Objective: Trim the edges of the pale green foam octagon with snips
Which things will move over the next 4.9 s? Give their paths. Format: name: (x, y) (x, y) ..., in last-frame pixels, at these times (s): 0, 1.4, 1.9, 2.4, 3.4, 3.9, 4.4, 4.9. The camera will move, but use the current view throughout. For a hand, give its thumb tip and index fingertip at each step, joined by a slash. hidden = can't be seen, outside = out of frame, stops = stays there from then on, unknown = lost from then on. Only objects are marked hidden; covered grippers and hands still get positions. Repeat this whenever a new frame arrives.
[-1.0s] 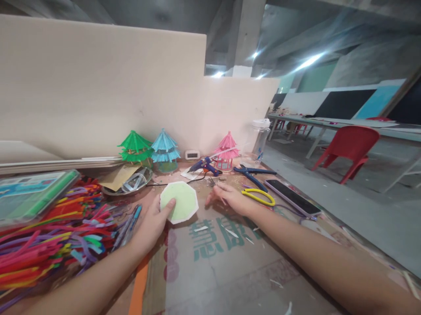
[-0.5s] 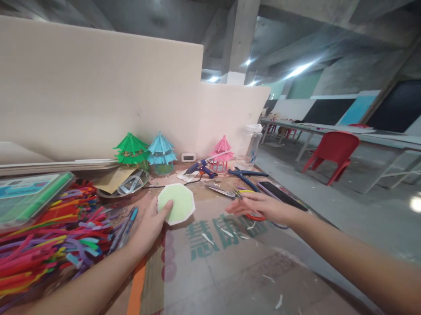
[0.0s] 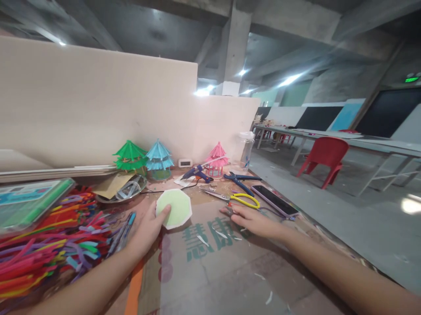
small thread snips: (228, 211) (205, 202) (201, 193) hidden (195, 206) stops
left hand: (175, 203)/(172, 202) (179, 211)/(176, 208) (171, 204)/(169, 198) (169, 205)/(169, 200) (171, 207)/(171, 203) stops
right hand: (232, 216)/(229, 220) (192, 206)/(193, 204) (198, 199)/(192, 204) unknown

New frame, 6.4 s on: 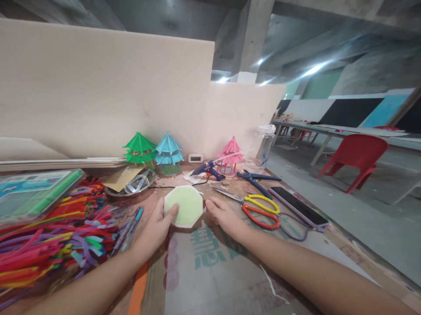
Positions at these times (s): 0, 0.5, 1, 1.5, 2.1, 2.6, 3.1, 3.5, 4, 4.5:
left hand: (179, 202)/(179, 197) (180, 205)/(180, 202) (180, 205)/(181, 201) (181, 206)/(181, 201) (182, 207)/(183, 202) (183, 207)/(183, 204) (183, 206)/(181, 203) (189, 210)/(184, 201) (181, 209)/(184, 201) (182, 211)/(183, 212)
right hand: (203, 200)/(202, 210) (202, 201)/(205, 211) (202, 201)/(206, 212) (203, 199)/(208, 211) (203, 200)/(208, 211) (204, 199)/(210, 210) (207, 195)/(207, 207) (201, 206)/(207, 210) (209, 202)/(200, 194) (204, 210)/(196, 203)

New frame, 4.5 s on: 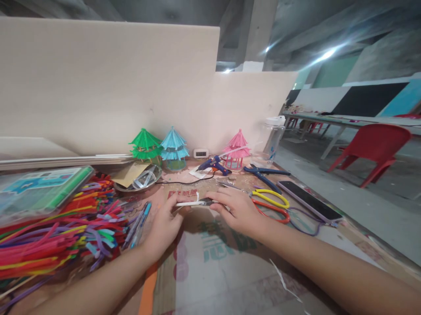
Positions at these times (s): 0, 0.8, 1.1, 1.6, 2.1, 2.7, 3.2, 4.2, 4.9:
small thread snips: (207, 201) (208, 201) (205, 206) (206, 205) (218, 183) (220, 193) (215, 190) (209, 199) (208, 199)
right hand: (211, 204)/(203, 197) (212, 204)/(205, 198) (209, 208)/(201, 201) (209, 207)/(202, 203) (220, 188)/(213, 184) (212, 195)/(216, 202) (217, 194)/(210, 189) (213, 200)/(206, 197) (212, 201)/(206, 196)

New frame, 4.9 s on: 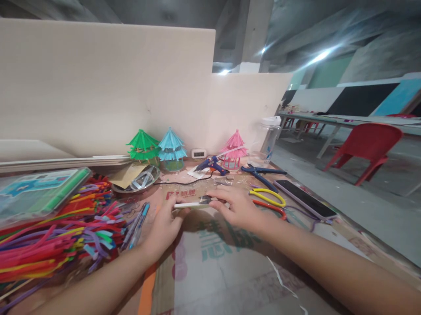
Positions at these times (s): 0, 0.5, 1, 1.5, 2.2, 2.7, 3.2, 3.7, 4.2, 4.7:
small thread snips: (206, 199) (204, 202) (204, 201) (205, 200) (204, 200) (217, 196) (209, 196) (207, 198) stops
left hand: (188, 207)/(188, 208) (187, 208)/(189, 209) (188, 209)/(188, 209) (189, 208)/(189, 210) (190, 209)/(191, 209) (190, 204)/(186, 199) (188, 205)/(189, 206) stops

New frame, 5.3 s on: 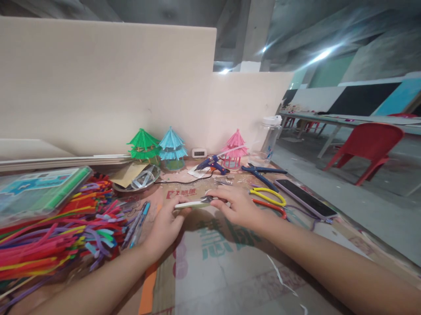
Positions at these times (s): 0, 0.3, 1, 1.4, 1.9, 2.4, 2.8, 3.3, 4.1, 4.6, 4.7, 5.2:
small thread snips: (207, 199) (206, 202) (204, 203) (206, 197) (210, 191) (204, 202) (203, 203) (202, 205) (217, 194) (217, 195) (215, 187) (208, 196)
left hand: (188, 207)/(192, 207) (190, 208)/(192, 208) (190, 208)/(192, 209) (190, 207)/(191, 207) (188, 205)/(190, 202) (188, 210)/(191, 208) (189, 210)/(193, 209) (189, 210)/(193, 208) (189, 201)/(187, 198) (190, 203)/(188, 201) (188, 203)/(186, 204) (185, 205)/(185, 205)
right hand: (211, 201)/(205, 197) (209, 204)/(203, 199) (208, 205)/(203, 200) (211, 199)/(203, 195) (212, 194)/(206, 190) (207, 206)/(202, 199) (206, 207)/(201, 199) (206, 207)/(200, 201) (209, 198)/(207, 194) (210, 198)/(208, 196) (214, 193)/(208, 186) (211, 198)/(205, 194)

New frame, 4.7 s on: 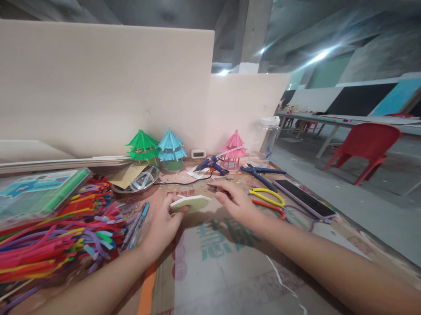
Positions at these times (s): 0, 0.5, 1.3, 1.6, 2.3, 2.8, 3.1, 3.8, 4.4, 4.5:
small thread snips: (214, 188) (207, 197) (211, 190) (217, 197) (209, 193) (209, 195) (209, 194) (210, 192) (211, 193) (213, 194)
right hand: (213, 194)/(207, 187) (210, 199)/(204, 195) (213, 192)/(207, 190) (208, 200)/(210, 204) (212, 195)/(207, 193) (211, 196)/(205, 194) (212, 195)/(206, 194) (213, 194)/(208, 196) (211, 194)/(208, 199) (211, 192)/(211, 203)

